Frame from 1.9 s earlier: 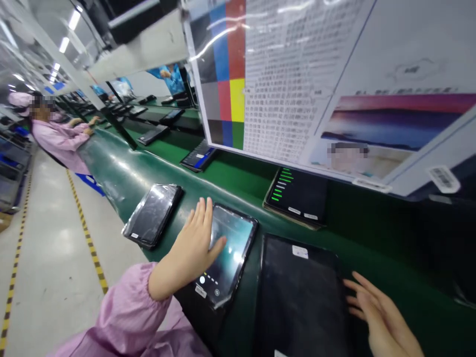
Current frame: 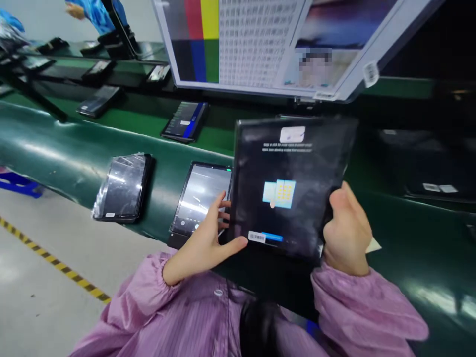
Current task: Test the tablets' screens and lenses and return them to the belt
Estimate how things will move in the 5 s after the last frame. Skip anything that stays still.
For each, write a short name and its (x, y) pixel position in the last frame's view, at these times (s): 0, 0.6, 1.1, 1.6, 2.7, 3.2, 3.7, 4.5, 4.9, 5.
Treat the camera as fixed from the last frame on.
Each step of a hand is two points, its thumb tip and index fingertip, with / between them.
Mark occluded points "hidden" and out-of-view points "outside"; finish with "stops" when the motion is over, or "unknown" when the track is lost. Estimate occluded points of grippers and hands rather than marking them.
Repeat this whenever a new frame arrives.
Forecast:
black tablet with T80 checklist sticker: (286, 188) (267, 123) (266, 119) (271, 107) (271, 225) (252, 226) (236, 220) stops
white foam block with tape: (373, 244) (373, 244) (373, 244) (373, 244) (373, 244) (373, 244) (332, 229) (294, 225) (288, 225) (287, 225)
left hand: (243, 235)/(224, 192) (253, 252)/(202, 195) (248, 237)/(188, 192) (254, 247)/(193, 192) (248, 237)/(253, 223) outside outside (238, 251)/(237, 258) (234, 251)/(234, 255) (227, 234)/(230, 240)
right hand: (329, 187)/(317, 177) (432, 179)/(389, 129) (435, 180)/(377, 125) (438, 178)/(393, 136) (313, 208)/(304, 200) (288, 255)/(307, 213) (316, 229)/(345, 206) (294, 227)/(304, 207) (276, 232)/(294, 203) (276, 230)/(292, 203)

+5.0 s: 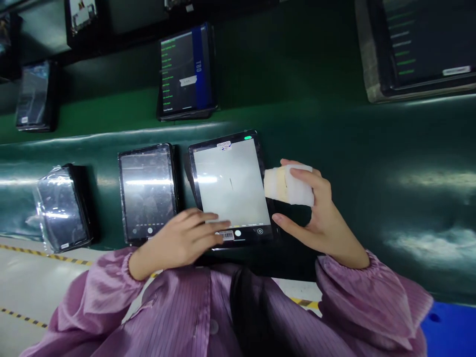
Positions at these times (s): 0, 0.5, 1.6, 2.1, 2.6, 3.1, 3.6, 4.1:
black tablet with one barcode label: (148, 193) (148, 193) (148, 193) (148, 193) (148, 193) (129, 199) (129, 194) (122, 147)
white foam block with tape: (289, 184) (326, 171) (317, 176) stops
left hand: (210, 235)/(218, 239) (160, 164)/(173, 155) (107, 199)/(124, 185) (115, 201)/(131, 192) (109, 204)/(121, 194) (125, 243)/(86, 222) (131, 239)/(90, 211) (122, 195)/(79, 160)
right hand: (273, 211)/(287, 170) (297, 157)/(308, 143) (210, 160)/(227, 136) (217, 175)/(238, 148) (196, 180)/(223, 146) (192, 185)/(212, 157) (197, 191)/(212, 172) (177, 182)/(198, 162)

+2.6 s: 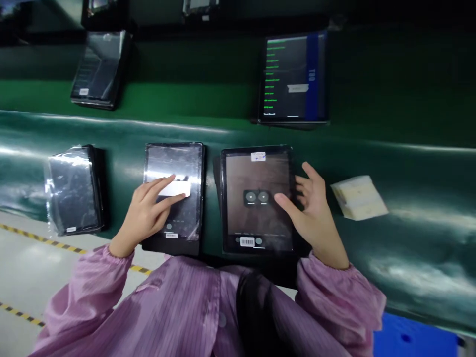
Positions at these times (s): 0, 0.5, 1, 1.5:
black tablet with one barcode label: (173, 193) (164, 194) (161, 188) (163, 139)
left hand: (167, 203)/(183, 196) (166, 242)/(139, 218) (167, 237)/(136, 205) (165, 191)/(134, 150)
right hand: (272, 194)/(302, 163) (266, 199)/(287, 173) (271, 205)/(285, 188) (245, 192)/(266, 174)

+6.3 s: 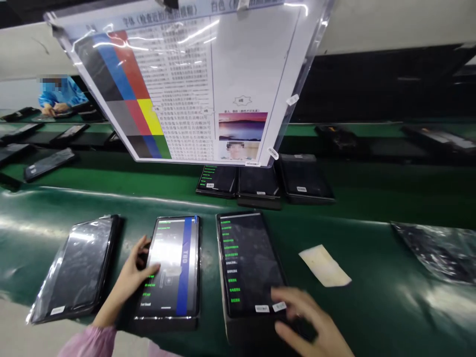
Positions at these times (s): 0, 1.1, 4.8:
tablet with blue T80 stripe: (170, 268) (186, 248) (169, 258)
black tablet with two white labels: (251, 266) (250, 253) (249, 260)
left hand: (156, 258)/(146, 236) (197, 222)/(198, 208) (148, 291)/(139, 254)
right hand: (273, 318)/(266, 295) (274, 229)/(266, 222) unknown

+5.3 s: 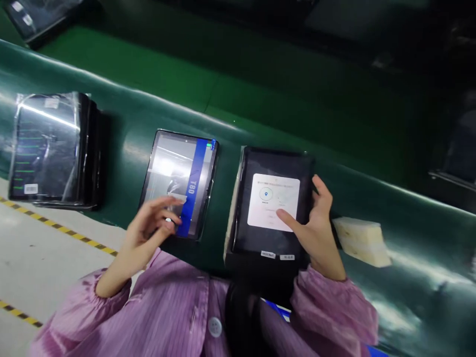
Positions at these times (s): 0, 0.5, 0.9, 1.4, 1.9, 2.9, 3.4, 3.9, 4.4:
black tablet with two white labels: (271, 208) (271, 208) (276, 210) (274, 189) hidden hidden (346, 190) (277, 215) (271, 204)
left hand: (174, 224)/(174, 199) (239, 255)/(240, 202) (243, 258)/(237, 198) (225, 253)/(198, 189) unknown
right hand: (275, 208)/(314, 176) (284, 195)/(317, 172) (344, 191)/(350, 175) (351, 193)/(334, 171) unknown

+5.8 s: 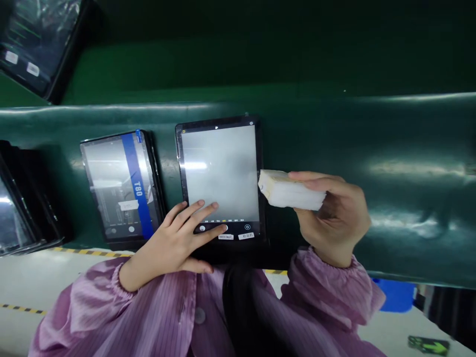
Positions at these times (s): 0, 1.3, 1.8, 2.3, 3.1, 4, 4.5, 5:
white foam block with tape: (292, 190) (154, 184) (241, 177) (361, 166) stops
left hand: (215, 276)/(222, 229) (124, 223)/(84, 204) (91, 223)/(65, 201) (140, 153)/(151, 154) (91, 176)/(107, 173) (112, 202)/(130, 192) (107, 195)/(129, 190) (89, 201)/(89, 189)
right hand: (286, 194)/(306, 183) (161, 190)/(141, 180) unknown

